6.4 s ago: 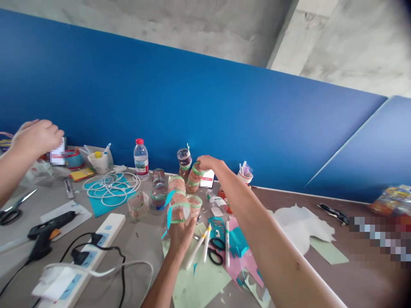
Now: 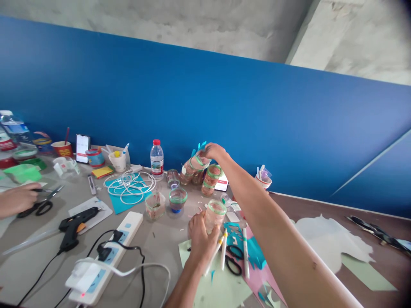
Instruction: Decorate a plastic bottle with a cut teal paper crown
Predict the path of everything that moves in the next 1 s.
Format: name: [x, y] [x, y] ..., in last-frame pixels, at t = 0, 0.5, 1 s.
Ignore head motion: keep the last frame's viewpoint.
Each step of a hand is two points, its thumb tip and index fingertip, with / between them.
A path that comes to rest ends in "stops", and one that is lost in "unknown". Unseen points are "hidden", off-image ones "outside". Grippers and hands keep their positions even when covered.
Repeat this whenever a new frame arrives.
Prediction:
twine-wrapped plastic bottle with teal paper crown: [198, 161] [193, 153] [192, 152]
right hand: [201, 156]/[204, 155] [199, 154]/[207, 143] [199, 150]/[199, 144]

